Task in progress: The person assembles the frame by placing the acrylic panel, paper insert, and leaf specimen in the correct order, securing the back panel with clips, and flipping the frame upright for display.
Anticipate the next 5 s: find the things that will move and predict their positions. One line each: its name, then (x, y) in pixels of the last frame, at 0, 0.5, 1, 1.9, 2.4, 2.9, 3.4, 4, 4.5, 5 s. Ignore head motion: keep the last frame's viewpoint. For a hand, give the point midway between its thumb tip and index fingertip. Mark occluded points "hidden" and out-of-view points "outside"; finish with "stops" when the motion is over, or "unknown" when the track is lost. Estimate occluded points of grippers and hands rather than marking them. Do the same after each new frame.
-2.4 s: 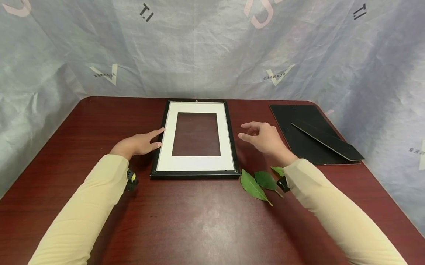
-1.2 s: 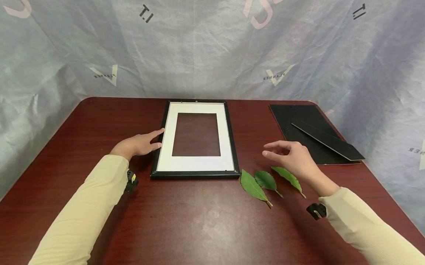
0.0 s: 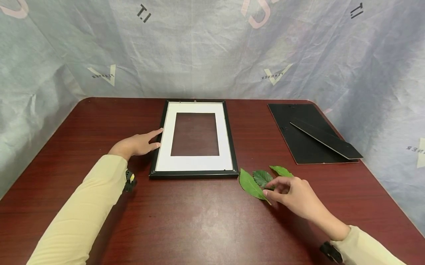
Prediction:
light green pointed leaf: (251, 185) (251, 185) (252, 186) (252, 166) (240, 149) (223, 136) (207, 126) (197, 121) (187, 121) (184, 123)
right hand: (266, 191) (269, 204) (270, 205) (271, 186) (259, 167) (241, 153) (225, 141) (212, 132) (204, 132) (201, 131)

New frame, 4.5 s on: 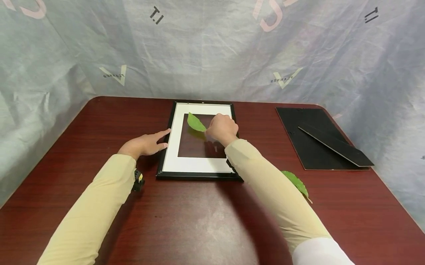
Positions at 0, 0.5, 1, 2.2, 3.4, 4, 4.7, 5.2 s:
right hand: (212, 134) (209, 133) (199, 126) (196, 130) (200, 125) (210, 121) (225, 122) (235, 124)

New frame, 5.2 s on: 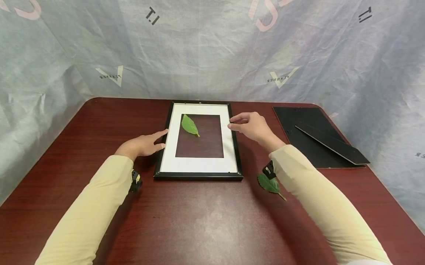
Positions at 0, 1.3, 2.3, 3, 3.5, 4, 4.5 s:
right hand: (232, 123) (259, 138) (283, 160) (286, 181) (281, 191) (280, 196) (280, 198)

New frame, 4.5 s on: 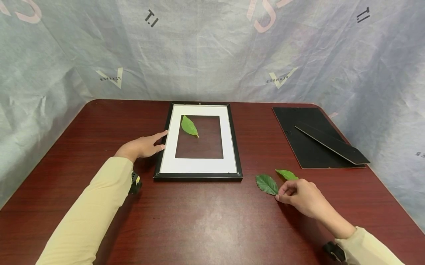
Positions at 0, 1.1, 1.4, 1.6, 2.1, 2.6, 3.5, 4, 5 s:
dark green rounded leaf: (267, 185) (264, 167) (259, 158) (256, 153) (247, 143) (236, 133) (217, 125) (212, 121) (204, 123)
right hand: (280, 198) (276, 179) (272, 171) (267, 166) (258, 155) (246, 145) (227, 135) (221, 130) (217, 129)

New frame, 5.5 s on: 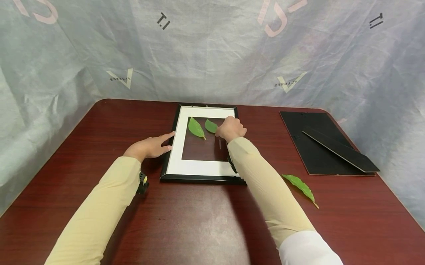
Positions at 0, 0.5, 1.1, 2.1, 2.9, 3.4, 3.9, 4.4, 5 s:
right hand: (224, 130) (222, 132) (221, 127) (241, 127) (257, 136) (267, 141) (284, 149) (304, 163) (318, 182)

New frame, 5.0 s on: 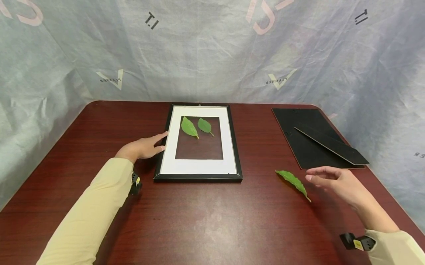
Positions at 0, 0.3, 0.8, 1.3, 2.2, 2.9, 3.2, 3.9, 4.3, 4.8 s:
long green serrated leaf: (293, 181) (293, 181) (292, 181) (289, 178) (292, 171) (283, 152) (275, 145) (248, 129) (228, 126) (211, 131)
right hand: (309, 176) (310, 185) (307, 193) (307, 195) (306, 189) (296, 173) (289, 164) (262, 150) (242, 145) (226, 147)

